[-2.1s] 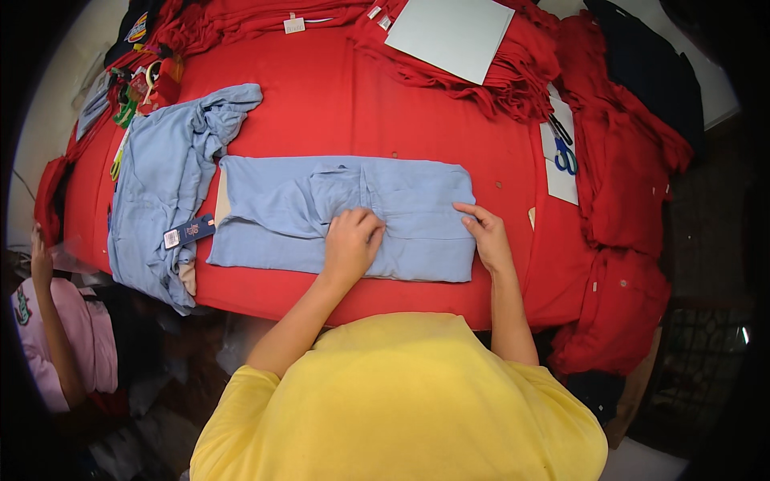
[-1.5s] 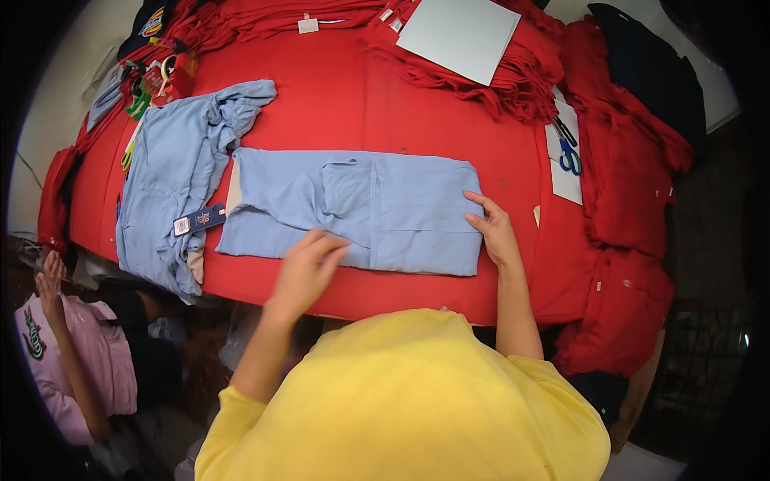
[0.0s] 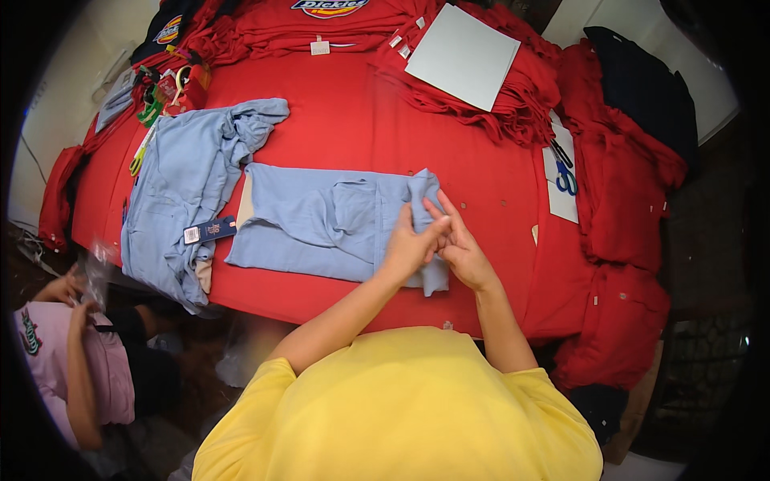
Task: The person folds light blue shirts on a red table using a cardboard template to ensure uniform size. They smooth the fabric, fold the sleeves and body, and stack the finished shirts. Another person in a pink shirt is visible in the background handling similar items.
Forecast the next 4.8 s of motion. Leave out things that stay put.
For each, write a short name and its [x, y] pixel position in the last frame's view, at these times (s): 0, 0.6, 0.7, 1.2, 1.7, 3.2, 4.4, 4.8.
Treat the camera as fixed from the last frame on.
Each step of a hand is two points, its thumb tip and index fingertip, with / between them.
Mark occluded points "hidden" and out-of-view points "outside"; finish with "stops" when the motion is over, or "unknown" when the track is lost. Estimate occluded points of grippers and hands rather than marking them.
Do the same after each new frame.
light blue shirt: [337, 225] [294, 218] [294, 218] [300, 225] [313, 221] [383, 200] stops
left hand: [439, 219]/[425, 205] [245, 201]/[233, 193] [244, 202]/[232, 198] [245, 195]/[235, 198] [250, 203]/[249, 201] [342, 250]/[333, 238] [327, 219]/[314, 214] [329, 224]/[314, 212]
right hand: [441, 249]/[441, 192] [402, 236]/[391, 222] [390, 228]/[379, 215] [353, 219]/[357, 219] [366, 198]/[372, 195] [371, 215]/[375, 181] [386, 276]/[379, 263] [398, 280]/[401, 263]

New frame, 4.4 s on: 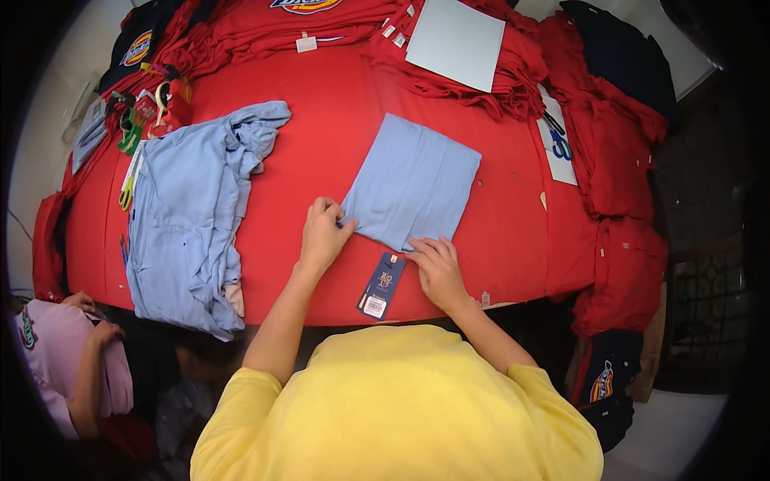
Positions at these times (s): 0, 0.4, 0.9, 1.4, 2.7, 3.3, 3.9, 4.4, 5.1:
light blue shirt: [411, 184] [410, 188] [409, 189] [408, 189] [407, 192] [397, 244] [382, 238] [360, 239] [90, 271]
left hand: [354, 218]/[338, 215] [355, 222]/[337, 213] [361, 236]/[340, 216] [398, 244]/[407, 213] [350, 227]/[338, 216] [331, 162]/[328, 164] [342, 174]/[344, 165] [292, 202]/[293, 187] [42, 258]/[42, 250]
right hand: [421, 263]/[413, 252] [432, 265]/[433, 248] [425, 257]/[422, 242] [407, 224]/[413, 222] [444, 265]/[437, 250] [458, 174]/[447, 169] [433, 178]/[422, 169] [425, 175]/[402, 161] [86, 238]/[78, 232]

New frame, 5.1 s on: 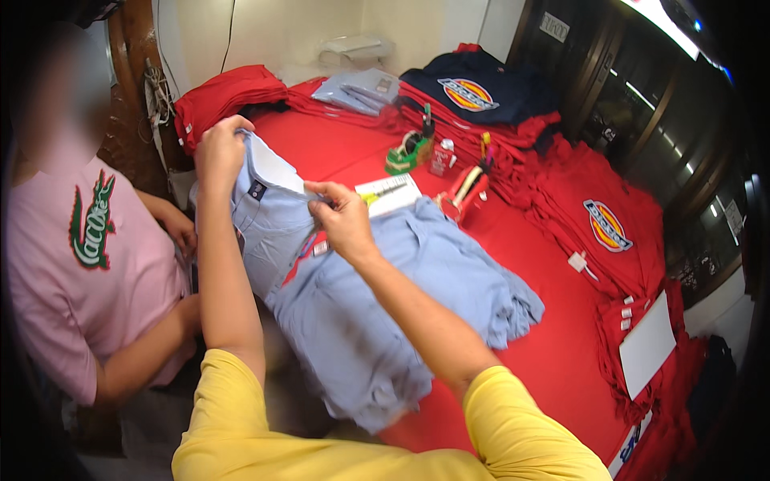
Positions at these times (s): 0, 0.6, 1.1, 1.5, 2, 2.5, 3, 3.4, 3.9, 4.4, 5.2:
light blue shirt: [272, 222] [300, 187] [279, 210] stops
light blue shirt: [391, 307] [391, 307] [391, 307] [391, 307] [410, 298] [605, 377] outside [522, 422] [509, 452] [500, 452] [531, 424]
left hand: [238, 135]/[245, 128] [318, 177]/[320, 170] [292, 274]/[278, 255] [296, 296]/[289, 286] [314, 297]/[306, 290] [600, 329]/[612, 303] [648, 338]/[653, 338] [499, 331]/[497, 312] [452, 433]/[464, 413] [518, 368]/[513, 352] [578, 274]/[586, 263]
right hand: [310, 207]/[307, 188] [350, 178]/[355, 170] [485, 294]/[486, 287] [486, 251]/[483, 241] [485, 351]/[488, 340] [695, 425]/[700, 417] unknown

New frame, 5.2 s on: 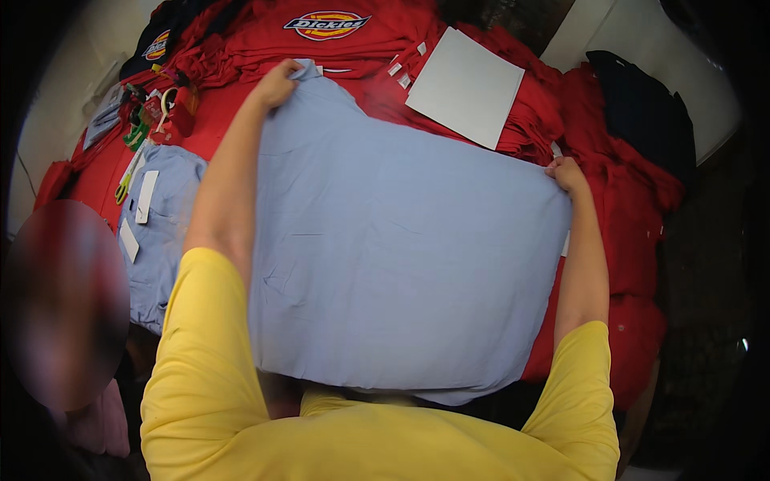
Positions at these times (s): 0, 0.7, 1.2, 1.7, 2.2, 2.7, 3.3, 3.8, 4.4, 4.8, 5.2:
light blue shirt: [397, 253] [383, 262] [378, 273] [400, 274] [406, 284] [386, 274] [377, 263] [374, 249] [341, 252] stops
left hand: [297, 83]/[303, 68] [315, 161]/[310, 142] [251, 176]/[239, 180] [216, 306]/[204, 304] [213, 332]/[210, 326] [229, 320]/[217, 300] [278, 270]/[275, 253] [252, 219]/[253, 203] [235, 288]/[220, 271] [241, 290]/[226, 283] [218, 275]/[216, 272]
right hand: [546, 170]/[550, 172] [508, 196]/[517, 181] [514, 276]/[530, 257] [530, 372]/[543, 372] [537, 385]/[538, 369] [547, 331]/[551, 324] [526, 268]/[535, 254] [513, 234]/[526, 222] [443, 130]/[450, 98] [447, 123]/[455, 95] [453, 126]/[460, 96]

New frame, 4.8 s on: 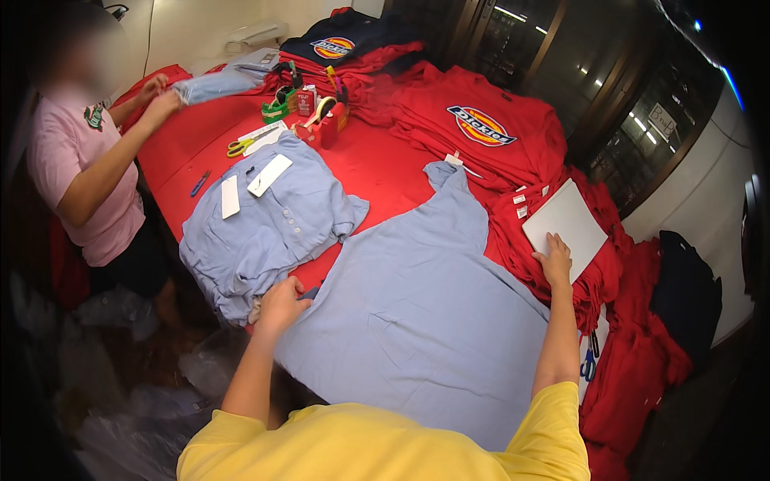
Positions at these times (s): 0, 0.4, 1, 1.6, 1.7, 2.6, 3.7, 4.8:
white and tan cardboard sheet: [564, 231] [564, 231] [598, 212] [375, 315] [373, 315] [377, 314] [366, 318] [367, 313]
left hand: [309, 304]/[297, 290] [298, 281]/[294, 276] [297, 294]/[286, 265] [294, 280]/[292, 257] [293, 284]/[293, 262] [276, 285]/[275, 266] [283, 280]/[280, 263] [369, 320]/[362, 286]
right hand: [534, 256]/[550, 234] [538, 260]/[553, 238] [608, 248]/[608, 246] [422, 336]/[434, 322] [421, 337]/[440, 321] [424, 344]/[425, 327] [411, 348]/[413, 331] [478, 368]/[493, 352]

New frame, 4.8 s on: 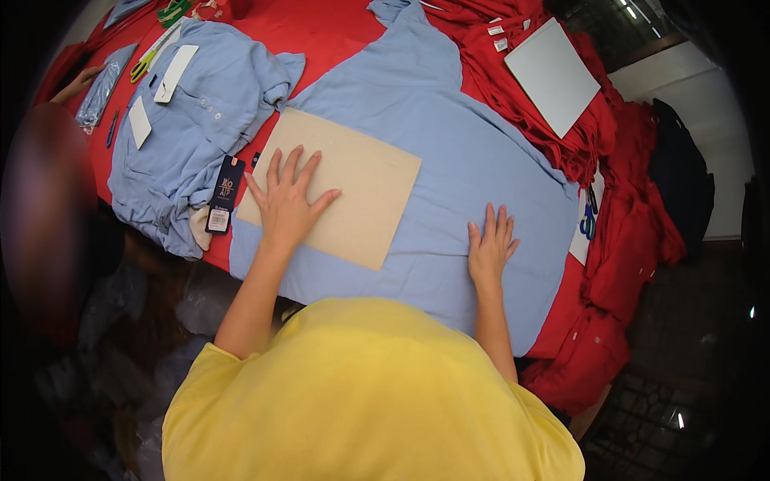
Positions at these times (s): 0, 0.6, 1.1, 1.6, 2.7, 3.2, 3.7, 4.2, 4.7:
light blue shirt: [427, 204] [427, 204] [431, 184] [398, 224] [410, 242] [417, 245] [416, 245] [409, 252] [417, 239]
white and tan cardboard sheet: [331, 186] [269, 166] stops
left hand: [335, 194]/[317, 155] [342, 194]/[321, 155] [345, 196]/[322, 157] [305, 187]/[299, 152] [301, 189]/[304, 177] [295, 184]/[294, 171] [289, 184]/[289, 168] [288, 180]/[288, 167] [297, 183]/[296, 173]
right hand: [474, 225]/[488, 205] [430, 75]/[432, 54] [435, 66]/[447, 56] [338, 154]/[329, 125] [560, 231]/[560, 220] [558, 306]/[570, 298] [578, 250]/[577, 250] [532, 329]/[558, 333] [539, 279]/[559, 272]

